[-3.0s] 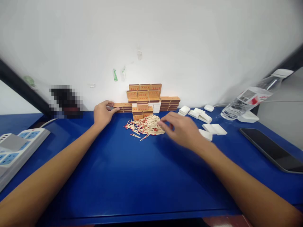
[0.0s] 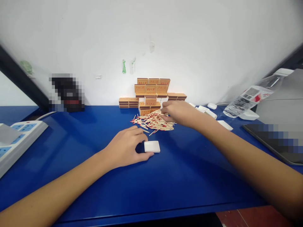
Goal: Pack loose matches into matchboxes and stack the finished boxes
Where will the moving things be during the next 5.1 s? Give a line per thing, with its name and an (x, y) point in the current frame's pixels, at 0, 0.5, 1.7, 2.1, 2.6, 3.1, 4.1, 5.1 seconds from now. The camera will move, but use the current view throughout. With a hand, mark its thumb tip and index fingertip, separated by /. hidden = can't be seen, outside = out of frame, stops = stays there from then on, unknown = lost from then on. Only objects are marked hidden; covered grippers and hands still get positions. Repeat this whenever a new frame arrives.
white matchbox tray: (152, 147) (151, 144) (150, 142) stops
small bunch of red-tipped matches: hidden (164, 120) (153, 131) (152, 133) (149, 142) stops
left hand: (151, 152)/(147, 145) (151, 149)/(147, 142) (146, 134)/(147, 137) (139, 123)/(138, 126) (143, 131)/(143, 134) (147, 133)/(147, 137) (150, 151)/(146, 141) (148, 146)/(145, 141)
right hand: (164, 116)/(168, 118) (165, 121)/(167, 125) (157, 133)/(163, 138) (155, 136)/(159, 140) (156, 141)/(154, 141) (154, 141)/(154, 144) (154, 141)/(153, 143) (155, 141)/(155, 143)

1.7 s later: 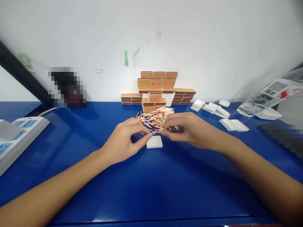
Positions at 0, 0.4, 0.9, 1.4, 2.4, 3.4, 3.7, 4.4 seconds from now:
small bunch of red-tipped matches: (157, 131) (156, 133) (153, 143) (152, 144) (152, 145) (151, 143) (151, 144) (151, 147)
left hand: (150, 134)/(150, 137) (141, 121)/(140, 125) (146, 130)/(146, 134) (150, 133)/(151, 137) (153, 152)/(149, 141) (152, 147)/(148, 141) (152, 148)/(150, 142) (152, 152)/(151, 143)
right hand: (162, 133)/(169, 138) (160, 137)/(163, 141) (160, 141)/(158, 141) (158, 142)/(157, 145) (158, 141)/(157, 143) (159, 141)/(159, 144) (157, 142)/(159, 145) (155, 145)/(156, 148)

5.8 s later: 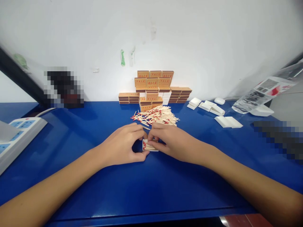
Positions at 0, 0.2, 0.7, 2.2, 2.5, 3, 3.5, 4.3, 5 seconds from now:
white matchbox tray: (150, 145) (149, 145) (150, 143) (151, 140) (148, 133) (150, 137) (151, 141) (151, 141) (152, 146)
small bunch of red-tipped matches: (149, 146) (149, 145) (150, 145) (150, 143) (148, 135) (150, 139) (150, 143) (150, 143) hidden
left hand: (148, 150)/(144, 145) (147, 150)/(143, 145) (147, 148)/(145, 142) (147, 146)/(145, 140) (145, 138)/(143, 132) (147, 142)/(145, 136) (147, 145)/(144, 140) (148, 147)/(144, 140) (149, 153)/(143, 145)
right hand: (149, 143)/(151, 146) (153, 144)/(155, 147) (155, 140)/(156, 146) (156, 125)/(150, 126) (150, 130)/(150, 132) (164, 128)/(160, 131) (155, 134)/(156, 137) (159, 134)/(160, 136) (146, 129)/(149, 129)

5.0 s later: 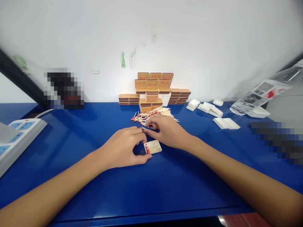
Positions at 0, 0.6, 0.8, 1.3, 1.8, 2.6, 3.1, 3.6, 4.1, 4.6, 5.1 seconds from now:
red-tipped match: (145, 129) (150, 141) hidden hidden hidden hidden hidden hidden hidden hidden hidden
few red-tipped matches: hidden hidden hidden hidden hidden (171, 132) (166, 139) (158, 144) hidden hidden hidden
right hand: (147, 130)/(149, 131) (155, 140)/(156, 142) (154, 143)/(153, 145) (155, 143)/(154, 145) (156, 145)/(157, 146) (172, 131)/(174, 132) (173, 142)/(173, 142) (167, 147)/(167, 147) (163, 144)/(165, 144) (160, 138)/(165, 141) (161, 130)/(163, 132)

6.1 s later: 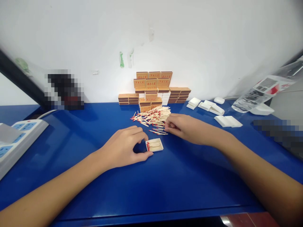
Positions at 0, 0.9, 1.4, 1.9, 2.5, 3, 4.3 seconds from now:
small bunch of red-tipped matches: (158, 131) (158, 131) (155, 132) (159, 133) (153, 144) hidden hidden
right hand: (166, 128)/(170, 131) (164, 126)/(167, 130) (157, 132)/(160, 133) (162, 131)/(166, 135) (154, 144)/(157, 145) (159, 136)/(161, 139) (162, 131)/(164, 135)

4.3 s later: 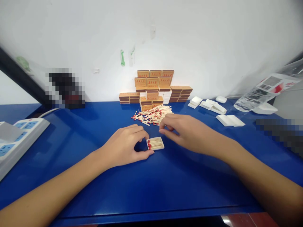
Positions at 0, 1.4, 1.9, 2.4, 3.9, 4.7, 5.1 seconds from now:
few red-tipped matches: hidden (159, 128) (162, 128) (162, 128) (155, 141) hidden hidden
red-tipped match: hidden hidden hidden hidden hidden (167, 126) (160, 131)
right hand: (164, 130)/(165, 134) (162, 129)/(164, 130) (164, 130)/(166, 133) (169, 126)/(174, 129) (161, 141)/(161, 142) (171, 124)/(171, 126) (164, 131)/(168, 134)

